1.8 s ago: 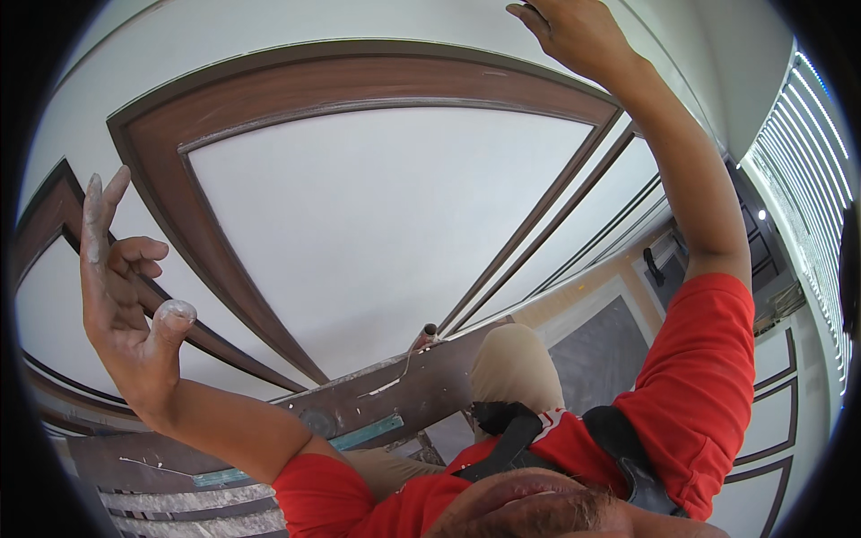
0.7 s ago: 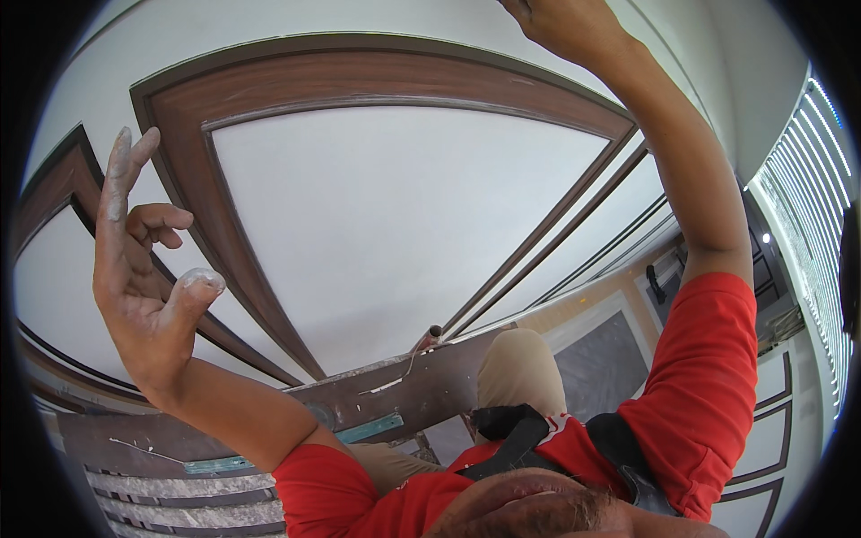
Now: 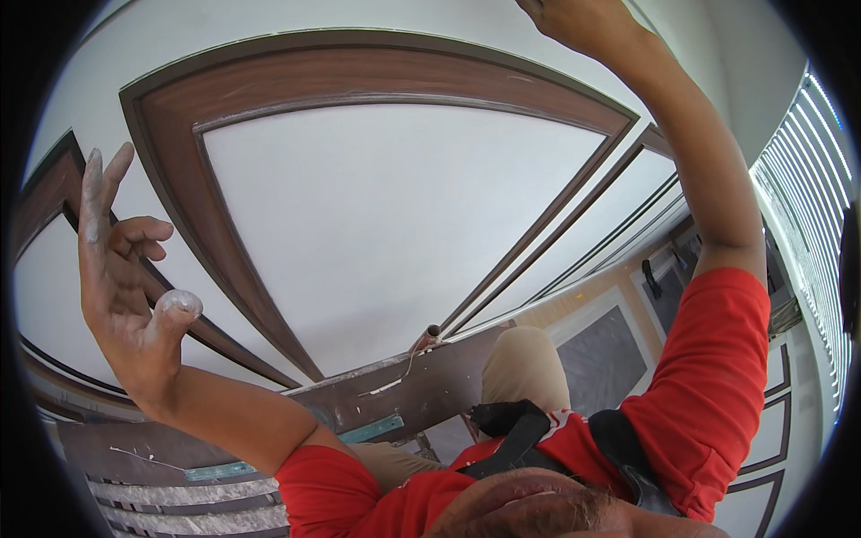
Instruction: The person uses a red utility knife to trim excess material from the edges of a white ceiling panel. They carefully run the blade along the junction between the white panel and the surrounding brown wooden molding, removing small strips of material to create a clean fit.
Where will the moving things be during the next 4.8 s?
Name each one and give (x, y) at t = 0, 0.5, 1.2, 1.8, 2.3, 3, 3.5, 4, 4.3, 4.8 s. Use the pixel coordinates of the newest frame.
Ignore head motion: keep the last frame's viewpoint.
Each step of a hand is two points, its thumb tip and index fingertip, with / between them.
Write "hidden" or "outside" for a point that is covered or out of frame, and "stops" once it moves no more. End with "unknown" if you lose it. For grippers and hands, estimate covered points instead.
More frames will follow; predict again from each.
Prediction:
red utility knife: hidden hidden hidden hidden (594, 44) (486, 133) (477, 159) (471, 150) (480, 3) outside
left hand: (207, 296)/(106, 163) (214, 303)/(112, 163) (235, 310)/(133, 155) (290, 304)/(185, 123) (294, 93)/(259, 70) outside outside outside outside outside
right hand: outside (549, 12)/outside (563, 18)/outside (602, 43)/(597, 19) (600, 70)/(604, 40) (488, 152)/(481, 140) (480, 176)/(471, 167) (478, 168)/(468, 155) (491, 36)/(493, 8) outside

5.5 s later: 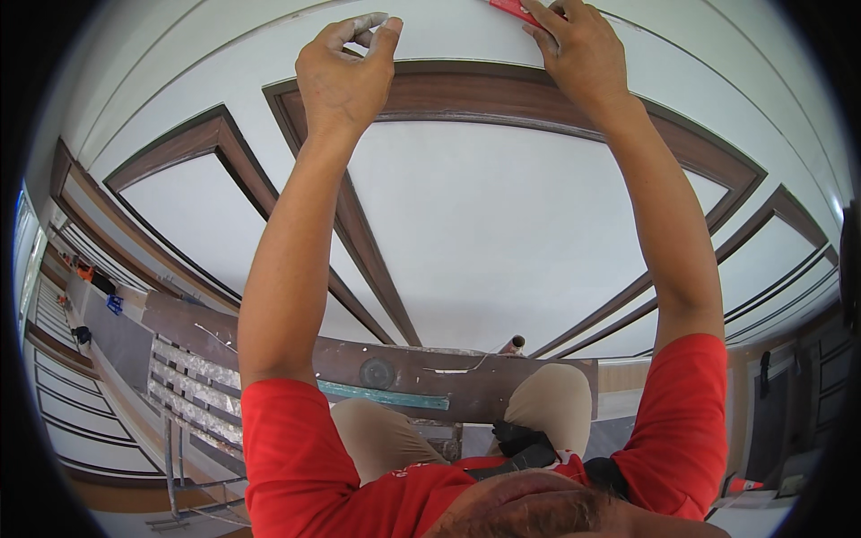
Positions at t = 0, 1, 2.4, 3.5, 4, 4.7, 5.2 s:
red utility knife: (509, 7) (506, 17) (501, 29) (548, 127) (552, 157) (615, 112) (628, 45)
left hand: (403, 25)/(380, 26) outside (451, 23)/outside outside outside (540, 107)/(515, 89) (450, 145)/(436, 130)
right hand: (534, 25)/(529, 1) (515, 41)/(516, 13) (507, 54)/(514, 34) (539, 147)/(557, 125) (541, 173)/(559, 154) (613, 135)/(623, 110) (633, 69)/(636, 38)

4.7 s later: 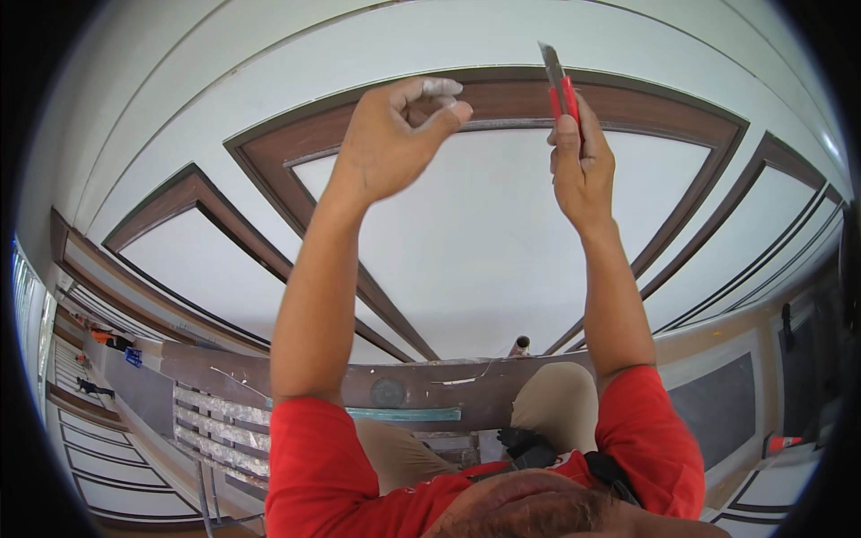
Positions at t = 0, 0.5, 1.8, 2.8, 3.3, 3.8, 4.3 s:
red utility knife: (561, 94) (560, 19) hidden (604, 7) (618, 11) (603, 12) (609, 26)
left hand: (471, 110)/(449, 95) (389, 169)/(379, 155) (294, 177)/(281, 158) (203, 225)/(198, 194) (219, 214)/(213, 185) (220, 215)/(211, 186) (234, 213)/(226, 177)
right hand: (561, 119)/(571, 89) (571, 42)/(568, 9) (569, 17)/outside (615, 24)/outside (633, 27)/(634, 6) (633, 33)/(617, 1) (617, 55)/(621, 22)

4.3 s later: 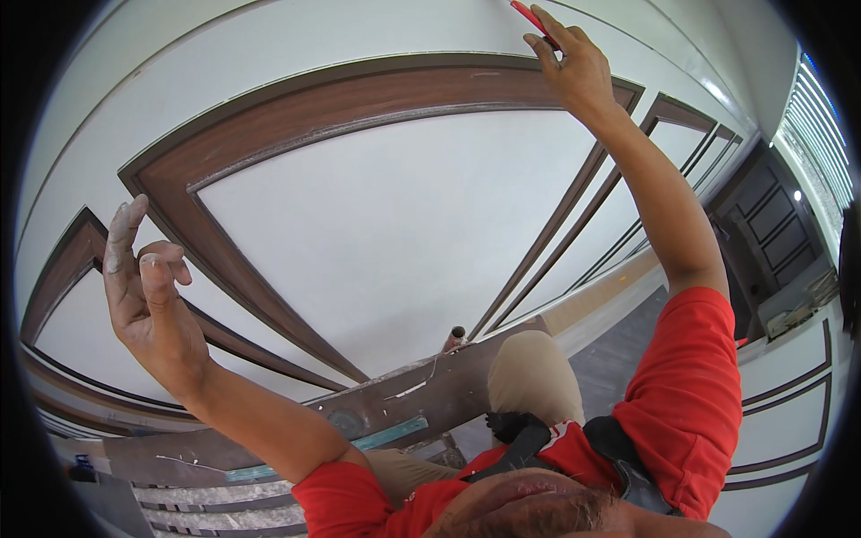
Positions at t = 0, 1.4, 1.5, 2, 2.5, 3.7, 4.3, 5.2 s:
red utility knife: (529, 15) (517, 3) (518, 6) outside (508, 2) outside outside outside
left hand: (147, 253)/(129, 210) (167, 239)/(136, 193) (165, 241)/(134, 196) (181, 244)/(145, 194) (182, 241)/(145, 189) (175, 240)/(137, 188) (176, 241)/(130, 193) (193, 239)/(141, 184)
right hand: (536, 40)/(540, 11) (542, 23)/outside (538, 28)/(530, 2) (539, 12)/outside (529, 24)/outside (522, 21)/outside (520, 4)/outside (510, 11)/outside

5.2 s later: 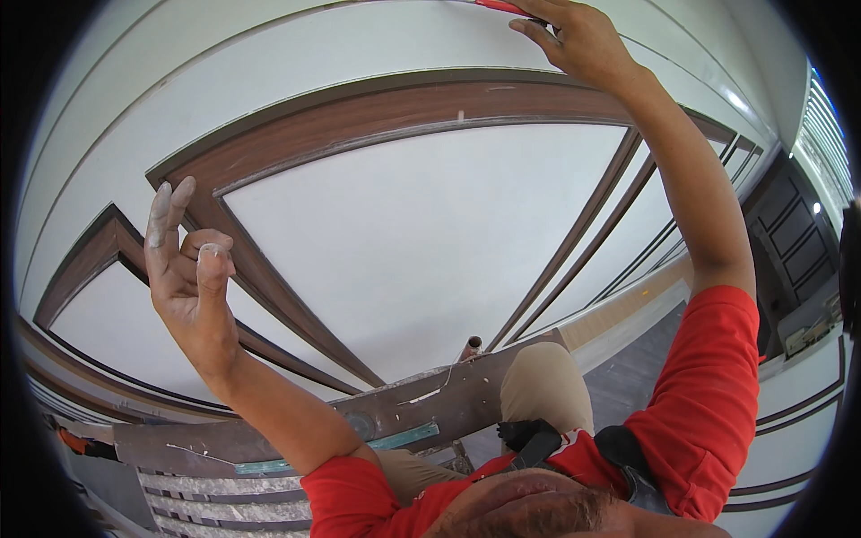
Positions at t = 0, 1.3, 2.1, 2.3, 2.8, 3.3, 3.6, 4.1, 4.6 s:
red utility knife: (499, 5) (506, 3) (492, 1) (481, 2) (491, 3) (480, 1) (463, 4) (473, 5) (502, 2)
left hand: (218, 240)/(169, 187) (166, 285)/(127, 229) (171, 280)/(131, 220) (182, 275)/(135, 217) (194, 269)/(143, 211) (180, 278)/(136, 217) (167, 291)/(126, 225) (168, 291)/(130, 231) (201, 273)/(152, 213)
right hand: (522, 24)/outside (531, 18)/outside (509, 14)/outside (505, 17)/outside (500, 17)/outside (494, 9)/outside (496, 28)/outside (501, 26)/outside (506, 13)/outside

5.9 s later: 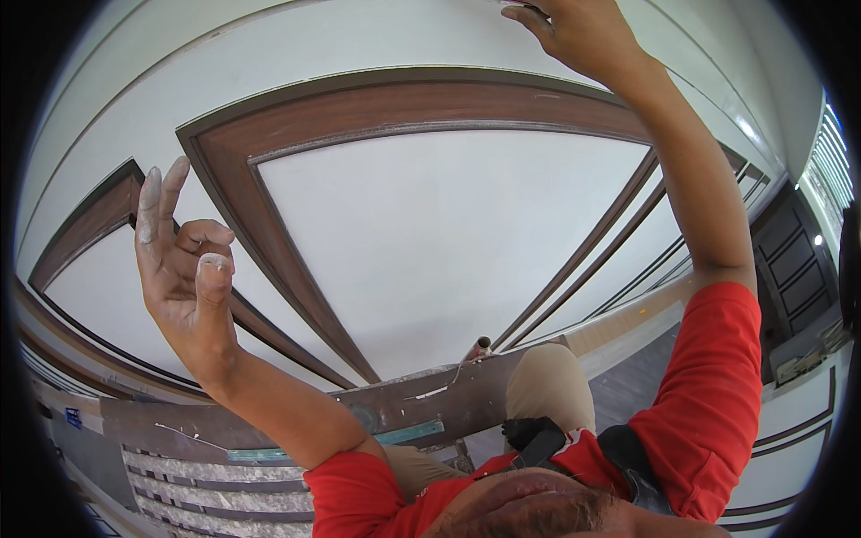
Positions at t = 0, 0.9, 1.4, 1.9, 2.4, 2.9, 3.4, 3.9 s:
red utility knife: (522, 4) outside (499, 1) (496, 1) (504, 2) (502, 3) (507, 2) (511, 1)
left hand: (225, 253)/(161, 174) (228, 257)/(162, 168) (225, 254)/(165, 169) (205, 260)/(150, 180) (223, 264)/(155, 178) (223, 263)/(154, 174) (225, 261)/(157, 174) (229, 253)/(161, 176)
right hand: (515, 10)/outside (505, 11)/outside (510, 14)/outside (511, 12)/outside (514, 13)/outside (512, 15)/outside (504, 11)/outside (526, 18)/(530, 1)

